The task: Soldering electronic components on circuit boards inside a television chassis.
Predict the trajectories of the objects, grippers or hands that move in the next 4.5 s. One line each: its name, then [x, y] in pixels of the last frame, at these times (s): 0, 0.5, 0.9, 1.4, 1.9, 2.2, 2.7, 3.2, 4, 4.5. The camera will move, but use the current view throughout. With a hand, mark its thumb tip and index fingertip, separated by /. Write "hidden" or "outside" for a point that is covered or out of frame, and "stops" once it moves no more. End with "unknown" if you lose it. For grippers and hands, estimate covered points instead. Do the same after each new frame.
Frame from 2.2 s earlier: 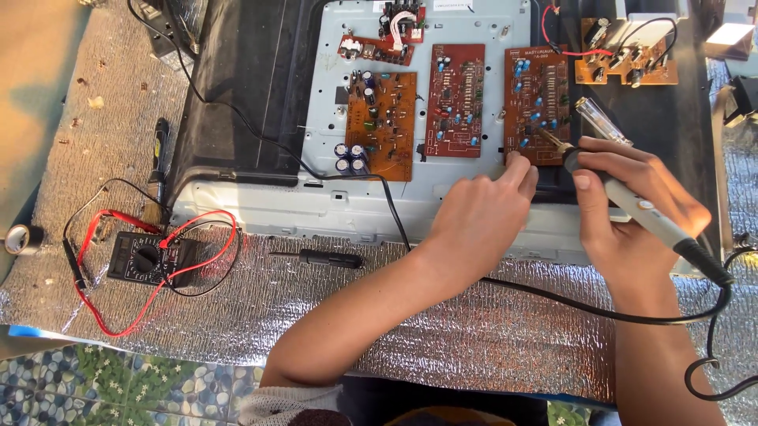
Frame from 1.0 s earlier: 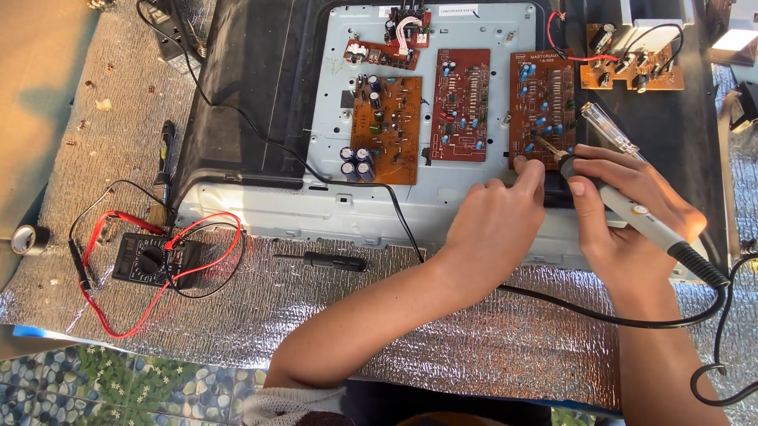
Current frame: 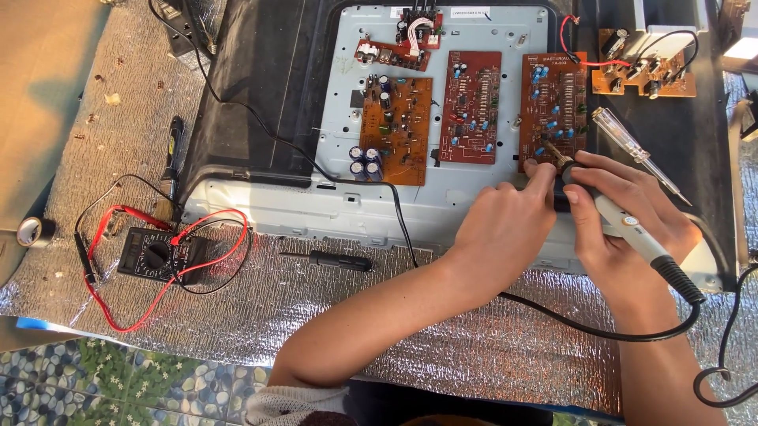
gray corded soldering iron: [623, 222] [615, 224] [613, 224] [633, 224] [625, 224] [616, 220] [611, 226] [595, 229] [591, 229] [584, 228]
right hand: [571, 180]/[575, 176] [565, 185]/[568, 177] [563, 186]/[566, 178] [580, 181]/[583, 175] [573, 180]/[575, 174] [566, 180]/[567, 174] [568, 185]/[568, 178] [563, 189]/[557, 178] [559, 192]/[555, 179] [555, 191]/[552, 175]

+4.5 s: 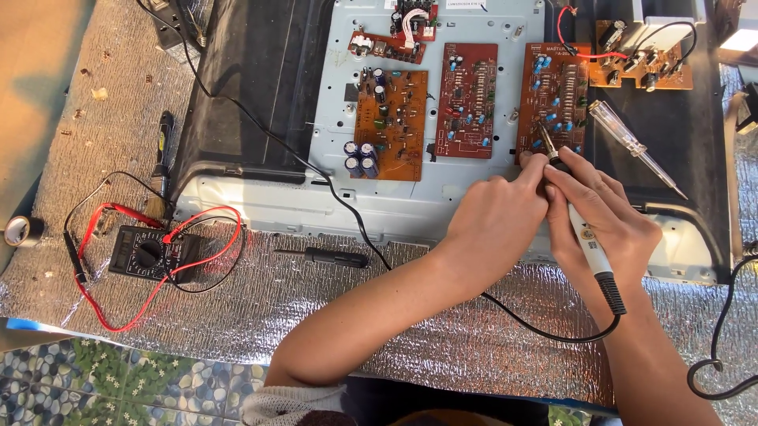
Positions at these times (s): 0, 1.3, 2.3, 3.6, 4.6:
gray corded soldering iron: [580, 222] [610, 217] [632, 211] [664, 191] [665, 193]
left hand: [519, 202]/[528, 192] [510, 198]/[524, 182] [530, 217]/[532, 176] stops
right hand: [551, 186]/[548, 169] [582, 177]/[571, 171] [603, 173]/[586, 166] [632, 147]/[608, 156] [633, 150]/[607, 164]

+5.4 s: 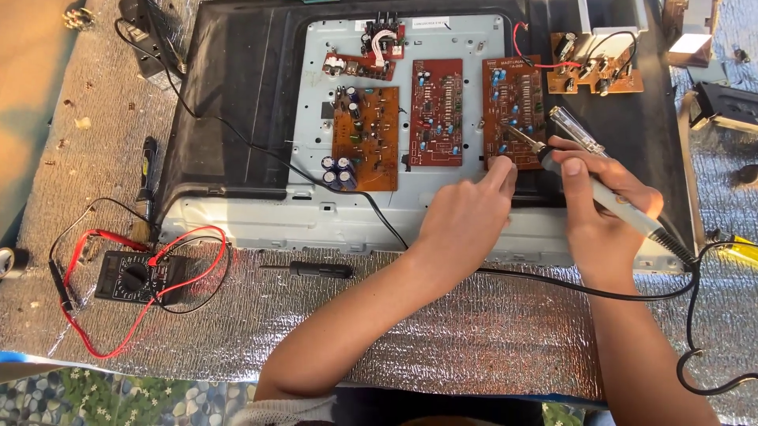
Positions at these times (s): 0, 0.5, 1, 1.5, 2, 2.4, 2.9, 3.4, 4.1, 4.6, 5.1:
gray corded soldering iron: [604, 195] [616, 200] [610, 199] [613, 198] [600, 198] [596, 199] [599, 203] [597, 200] [616, 203] stops
left hand: [505, 225]/[498, 183] [495, 215]/[498, 180] [497, 218]/[502, 175] [507, 227]/[501, 176] [499, 225]/[501, 182] [499, 224]/[499, 182] [507, 225]/[499, 179] [492, 215]/[498, 180] [501, 219]/[502, 175] [505, 226]/[502, 176] [507, 225]/[503, 174]
right hand: [569, 158]/[555, 164] [582, 159]/[567, 170] [578, 160]/[562, 172] [579, 160]/[562, 167] [561, 159]/[549, 166] [560, 161]/[547, 166] [563, 164]/[548, 167] [562, 162]/[548, 163] [584, 163]/[566, 168] stops

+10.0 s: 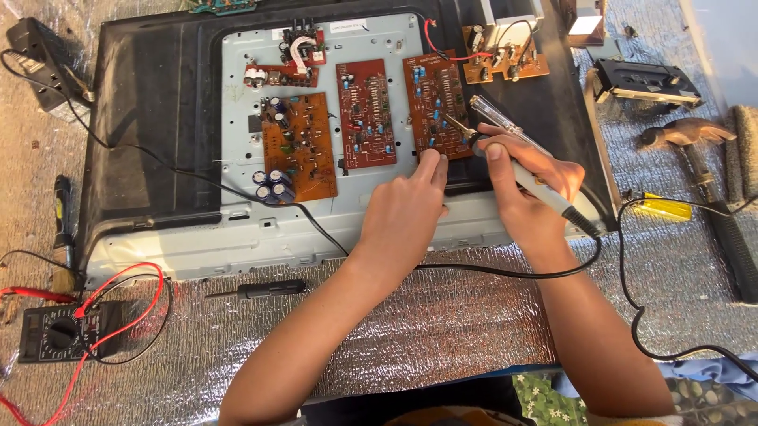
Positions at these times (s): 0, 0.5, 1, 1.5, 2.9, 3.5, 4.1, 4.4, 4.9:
gray corded soldering iron: [522, 175] [527, 179] [527, 172] [510, 178] [499, 176] stops
left hand: [437, 215]/[436, 166] [439, 212]/[440, 162] [440, 211]/[436, 164] [420, 195]/[433, 171] [425, 195]/[429, 180] [421, 196]/[429, 185] [419, 202]/[428, 189] [419, 203]/[425, 203] [423, 200]/[430, 178]
right hand: [490, 142]/[482, 152] [496, 141]/[484, 151] [481, 148]/[489, 139] [474, 146]/[471, 145] [459, 142]/[459, 141] stops

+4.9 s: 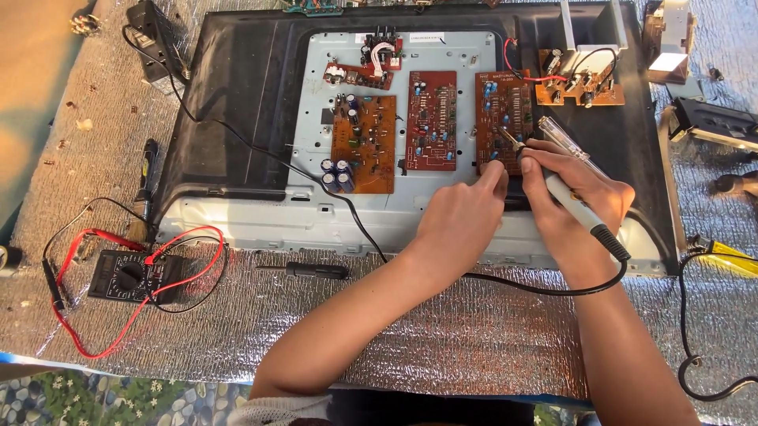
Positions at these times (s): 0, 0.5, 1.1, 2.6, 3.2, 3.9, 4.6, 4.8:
gray corded soldering iron: [566, 196] [615, 189] [581, 191] [575, 193] [582, 189] [572, 189] [561, 192] [582, 193]
left hand: [475, 209]/[486, 189] [466, 209]/[491, 182] [470, 209]/[489, 181] [475, 206]/[486, 182] [469, 210]/[488, 181] [498, 228]/[488, 190] [493, 223]/[482, 200] [488, 219]/[487, 187]
right hand: [527, 156]/[526, 156] [583, 150]/[591, 149] [547, 155]/[547, 157] [541, 152]/[541, 157] [550, 149]/[547, 155] [539, 153]/[541, 152] [531, 154]/[533, 154] [549, 151]/[547, 155]

